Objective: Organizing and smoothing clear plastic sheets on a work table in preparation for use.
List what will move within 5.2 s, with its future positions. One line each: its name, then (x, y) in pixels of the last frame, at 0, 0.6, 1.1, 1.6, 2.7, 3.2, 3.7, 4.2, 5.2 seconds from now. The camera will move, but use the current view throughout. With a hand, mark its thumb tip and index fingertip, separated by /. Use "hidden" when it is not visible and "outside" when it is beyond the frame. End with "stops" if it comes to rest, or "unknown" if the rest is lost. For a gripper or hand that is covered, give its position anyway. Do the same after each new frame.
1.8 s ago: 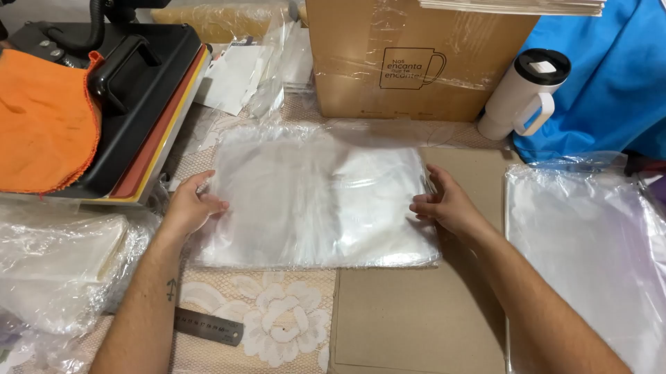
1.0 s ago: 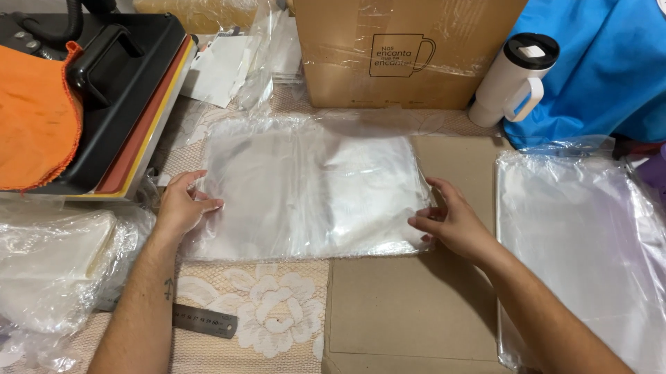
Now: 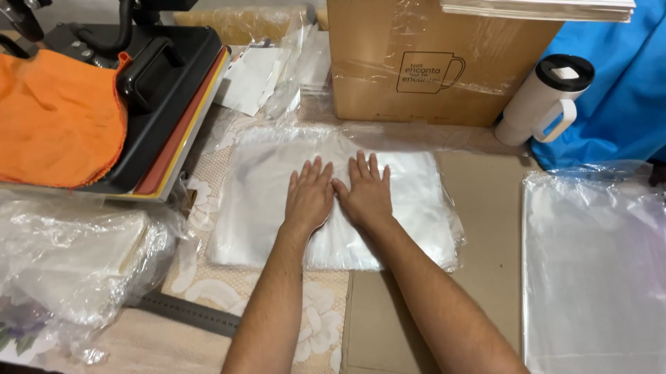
clear plastic sheet: (335, 199) (331, 207) (354, 213) (354, 213) (354, 213) (354, 213) (354, 213) hidden hidden
clear plastic sheet: (598, 268) (598, 268) (598, 268) (637, 316) (511, 254) (505, 243) (362, 167) (331, 227) (325, 228)
left hand: (331, 184)/(331, 165) (313, 165)/(278, 152) outside/(574, 324) outside/(572, 322) (458, 191)/(458, 202) (488, 135)/(486, 143) (260, 62)/(266, 62) (232, 174)/(225, 170) (231, 208)/(234, 180)
right hand: (332, 178)/(351, 162) (444, 245)/(474, 201) outside (628, 357)/outside (510, 281)/(520, 294) (518, 271)/(529, 280) (546, 222)/(506, 216) (446, 212)/(465, 192) (444, 184)/(449, 166)

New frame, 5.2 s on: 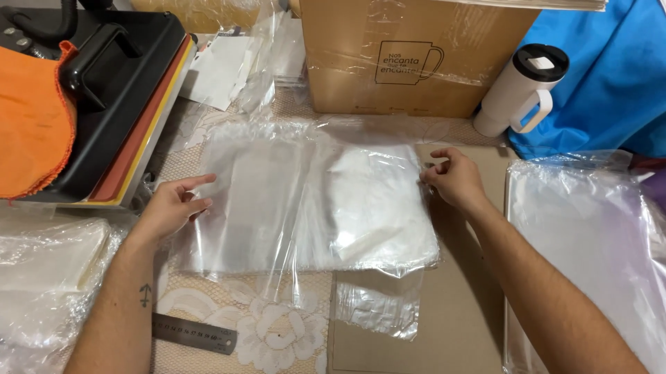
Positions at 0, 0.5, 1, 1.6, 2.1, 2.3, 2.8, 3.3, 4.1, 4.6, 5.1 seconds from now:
clear plastic sheet: (307, 223) (312, 196) (314, 198) (315, 195) (319, 198) (315, 199) stops
left hand: (205, 205)/(208, 176) (203, 207)/(199, 176) (217, 222)/(205, 187) (212, 217)/(203, 182) (226, 168)/(231, 148) (308, 149)/(310, 130) (319, 162)/(305, 144) (351, 180)/(348, 165) outside/(586, 348) stops
right hand: (426, 176)/(431, 158) (409, 130)/(416, 124) (404, 151)/(424, 125) (414, 185)/(432, 146) (392, 156)/(398, 127) (314, 147)/(305, 129) (345, 158)/(363, 136) (477, 256)/(516, 213) outside outside outside

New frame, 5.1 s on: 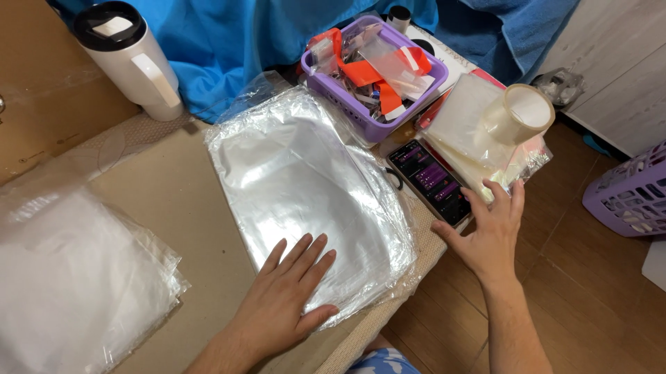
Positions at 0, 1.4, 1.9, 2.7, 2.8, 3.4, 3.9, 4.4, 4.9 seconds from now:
clear plastic sheet: (310, 203) (310, 203) (309, 211) (300, 217) (295, 222) (301, 219) (297, 211) (288, 213) (273, 225)
left hand: (336, 308)/(333, 254) (323, 265)/(311, 242) (307, 243)/(294, 254) (279, 167)/(291, 199) (272, 162)/(286, 197) (275, 194)/(288, 214) (224, 176)/(218, 192) (199, 205)/(191, 192) (198, 216)/(171, 161)
right hand: (434, 227)/(464, 191) (327, 244)/(341, 205) (321, 229)/(347, 179) (287, 246)/(288, 184) (283, 264)/(279, 194) (289, 235)/(304, 179) (231, 269)/(209, 235) (221, 284)/(202, 268) (221, 289)/(183, 278)

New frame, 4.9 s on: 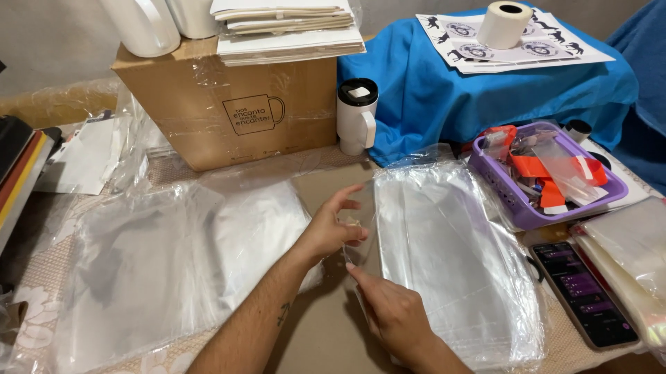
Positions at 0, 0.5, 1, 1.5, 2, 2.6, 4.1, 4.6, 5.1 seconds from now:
clear plastic sheet: (432, 260) (391, 262) (355, 241) (223, 224) (200, 252) (204, 254) hidden hidden (209, 239)
left hand: (366, 231)/(362, 186) (326, 229)/(333, 188) (293, 216)/(305, 173) (94, 189)/(70, 125) (91, 278)/(86, 245) (92, 310)/(69, 280) unknown
right hand: (367, 291)/(352, 269) (390, 268)/(385, 255) (363, 280)/(384, 299) (370, 275)/(381, 278) (310, 239)/(320, 215) (299, 211)/(316, 206) (557, 330)/(640, 311) (562, 329)/(617, 316) (501, 316)/(550, 293)

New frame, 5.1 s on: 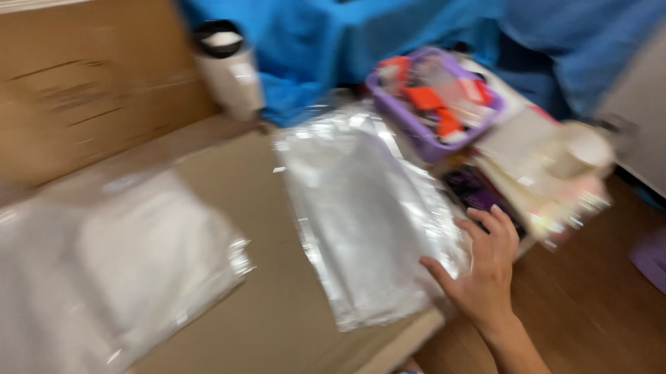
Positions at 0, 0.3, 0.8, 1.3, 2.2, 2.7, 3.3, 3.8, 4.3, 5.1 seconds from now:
clear plastic sheet: (83, 275) (111, 285) (59, 307) (32, 323) (83, 302) (49, 326) (49, 326) (49, 326) (49, 326) hidden
clear plastic sheet: (369, 213) (369, 213) (369, 213) (369, 213) (369, 213) (376, 213) (304, 235) (235, 249) (82, 303) (77, 337)
left hand: (47, 328)/(31, 296) outside outside outside outside (385, 296)/(375, 244) (210, 233)/(212, 221) (135, 238)/(135, 239) outside outside
right hand: (424, 257)/(460, 223) (240, 347)/(214, 292) (203, 314)/(207, 275) (80, 241)/(106, 238) (322, 278)/(318, 220) (395, 271)/(411, 235) outside/(263, 329) (299, 284)/(312, 269) (308, 259)/(326, 252) (190, 206)/(197, 169)

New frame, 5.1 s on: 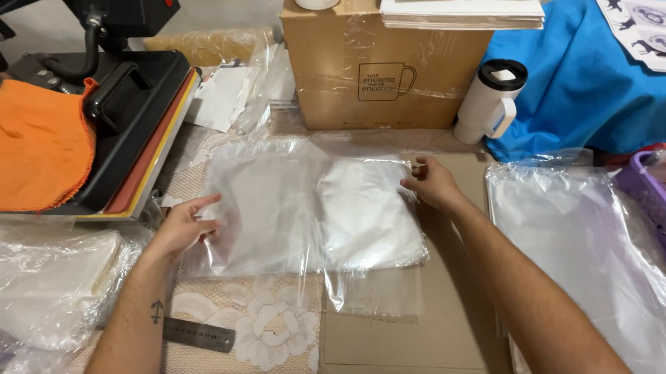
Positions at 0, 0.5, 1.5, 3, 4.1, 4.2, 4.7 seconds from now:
clear plastic sheet: (312, 229) (305, 208) (311, 205) (308, 217) stops
clear plastic sheet: (572, 260) (572, 260) (572, 260) (597, 283) (596, 280) (599, 278) (495, 240)
left hand: (218, 227)/(214, 196) (203, 226)/(197, 188) (216, 244)/(193, 205) (565, 315)/(530, 246) (568, 261)/(535, 233) (564, 231)/(558, 226) (389, 174)/(392, 174)
right hand: (402, 186)/(418, 162) (388, 152)/(395, 141) (398, 192)/(415, 152) (559, 314)/(617, 307) (498, 282)/(486, 277) (497, 272)/(492, 268) (493, 234)/(482, 222)

